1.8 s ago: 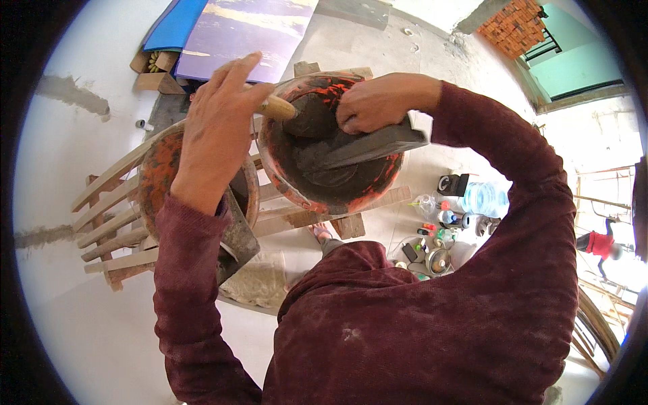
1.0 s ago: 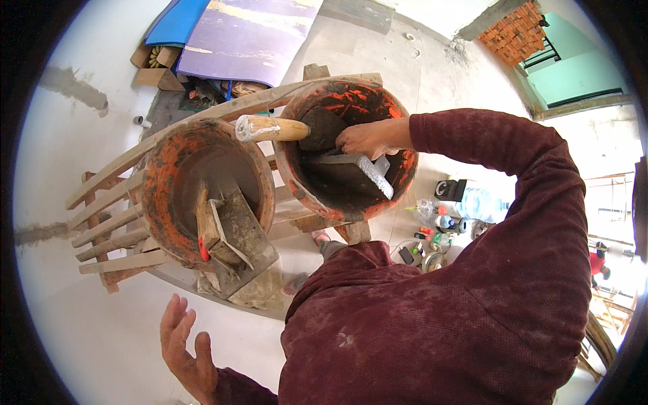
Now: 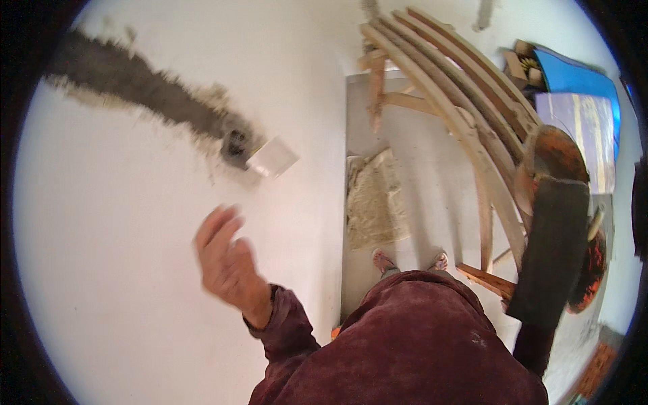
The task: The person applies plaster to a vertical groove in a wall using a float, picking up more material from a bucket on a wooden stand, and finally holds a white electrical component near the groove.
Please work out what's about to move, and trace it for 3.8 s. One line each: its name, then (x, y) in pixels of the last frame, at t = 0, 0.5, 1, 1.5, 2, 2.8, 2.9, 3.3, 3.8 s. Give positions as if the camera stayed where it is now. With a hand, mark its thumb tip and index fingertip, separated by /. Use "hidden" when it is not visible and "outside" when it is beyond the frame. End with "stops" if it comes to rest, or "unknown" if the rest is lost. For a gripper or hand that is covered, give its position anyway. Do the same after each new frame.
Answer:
black rectangular plastering float: (552, 251) (241, 182) (228, 162) (234, 172) (238, 183) (237, 107) (228, 96) (252, 115) (241, 121)
left hand: (237, 237)/(234, 219) (182, 337)/(170, 332) (193, 334)/(170, 333) (195, 325)/(166, 326) (193, 322)/(163, 325) (176, 311)/(146, 324) (170, 311)/(143, 328) (166, 309)/(144, 320) (167, 306)/(146, 319)
right hand: (547, 222)/(537, 195) (246, 177)/(246, 156) (227, 158)/(234, 140) (232, 168)/(242, 142) (234, 183)/(237, 158) (259, 109)/(226, 99) (250, 96)/(218, 89) (271, 119)/(243, 122) (261, 123)/(235, 124)

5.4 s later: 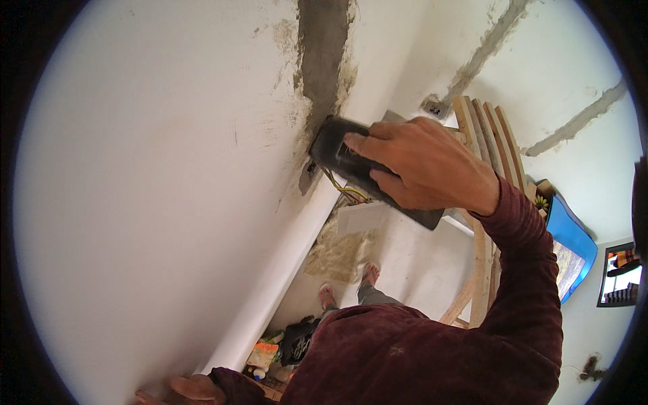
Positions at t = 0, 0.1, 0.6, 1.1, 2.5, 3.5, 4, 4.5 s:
black rectangular plastering float: (370, 170) (374, 204) (349, 133) (353, 128) (370, 127) (353, 124) (343, 131) (340, 126)
left hand: (175, 382)/(137, 382) (182, 391)/(135, 389) (162, 380)/(124, 391) (155, 372)/(112, 387) (149, 374)/(113, 391) (157, 371)/(115, 387) (161, 368)/(116, 387) (155, 370)/(111, 389)
right hand: (385, 166)/(361, 142) (398, 199)/(362, 169) (359, 153)/(338, 140) (359, 146)/(341, 129) (369, 146)/(349, 128) (363, 143)/(340, 121) (358, 154)/(336, 132) (359, 148)/(334, 124)

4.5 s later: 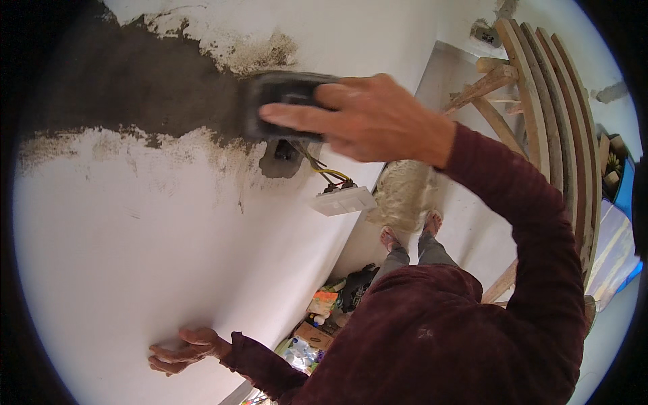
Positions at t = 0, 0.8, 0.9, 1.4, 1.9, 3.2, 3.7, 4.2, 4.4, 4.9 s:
black rectangular plastering float: (294, 104) (335, 93) (283, 86) (382, 142) (284, 297) (579, 370) (579, 359) (579, 351) (572, 344) (268, 164)
left hand: (177, 331)/(147, 346) (176, 329)/(148, 344) (176, 329)/(148, 344) (180, 338)/(148, 342) (202, 374)/(174, 376) (186, 350)/(159, 339) unknown
right hand: (332, 119)/(280, 108) (357, 111)/(313, 85) (320, 112)/(270, 86) (383, 112)/(353, 63) (284, 252)/(267, 198) (585, 359)/(599, 332) (579, 318)/(581, 310) (585, 360)/(597, 343) (573, 348)/(597, 323) (272, 160)/(298, 115)

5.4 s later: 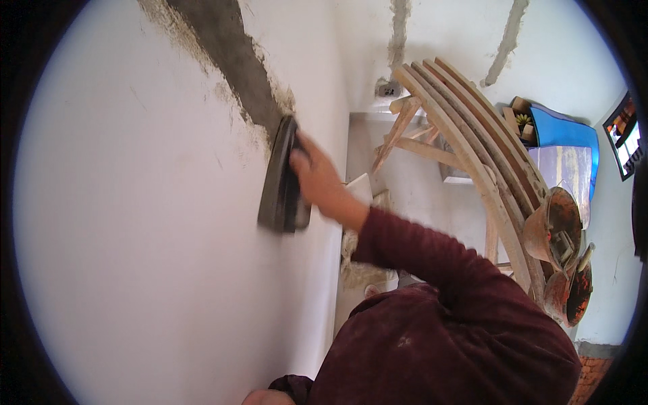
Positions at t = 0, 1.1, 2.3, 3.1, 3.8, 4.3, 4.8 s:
black rectangular plastering float: (283, 177) (284, 206) (281, 126) (285, 87) (283, 183) (284, 165) (317, 87)
right hand: (295, 150)/(299, 130) (294, 175)/(299, 142) (284, 118)/(288, 80) (291, 73)/(293, 64) (293, 167)/(297, 142) (294, 150)/(297, 130) (326, 70)/(322, 61)

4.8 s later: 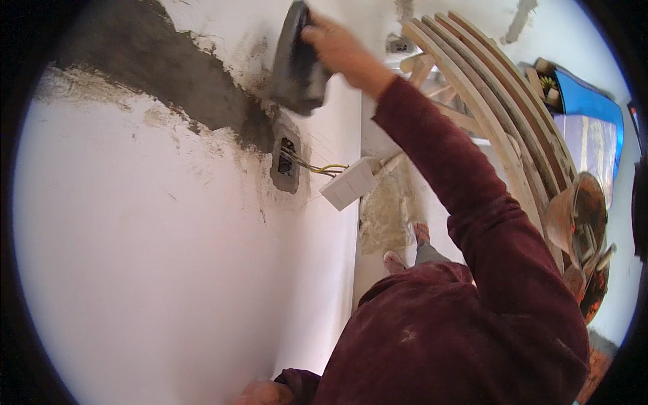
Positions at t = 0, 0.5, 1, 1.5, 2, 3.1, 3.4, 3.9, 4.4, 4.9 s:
black rectangular plastering float: (296, 61) (213, 78) (244, 86) (202, 82) (307, 107) (408, 156) (378, 137) (285, 179) (308, 220) (277, 178)
left hand: outside (222, 393)/outside (217, 387)/outside (208, 373)/(183, 402) (206, 370)/(179, 398) (262, 175)/(247, 153) (214, 283)/(194, 270) unknown
right hand: (300, 39)/(298, 29) (240, 100)/(203, 89) (263, 98)/(225, 91) (209, 69)/(166, 63) (321, 114)/(300, 126) (414, 144)/(401, 144) (391, 96)/(360, 91) (311, 144)/(291, 133) (315, 178)/(299, 164) (277, 149)/(281, 126)

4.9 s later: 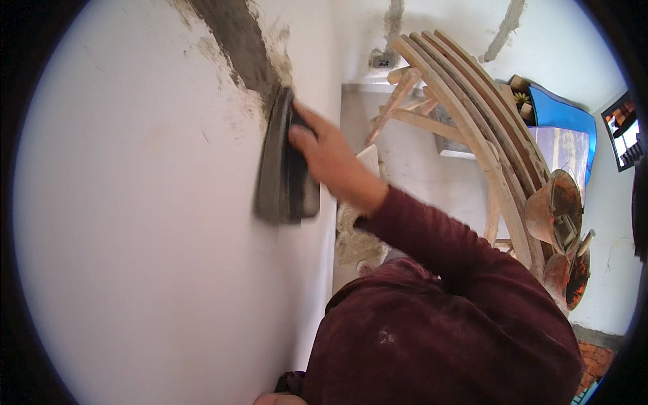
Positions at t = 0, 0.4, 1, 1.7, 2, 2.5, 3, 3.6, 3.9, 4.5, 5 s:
black rectangular plastering float: (285, 162) (289, 167) (315, 153) (338, 183) (287, 158) (284, 162) (280, 173) (276, 160) (275, 85) (272, 120) (295, 115)
right hand: (291, 130)/(292, 112) (296, 140)/(296, 114) (313, 122)/(303, 94) (314, 138)/(313, 117) (296, 124)/(300, 96) (294, 127)/(291, 102) (289, 153)/(290, 114) (282, 148)/(289, 104) (308, 84)/(300, 69) (287, 138)/(266, 151) (307, 129)/(293, 132)

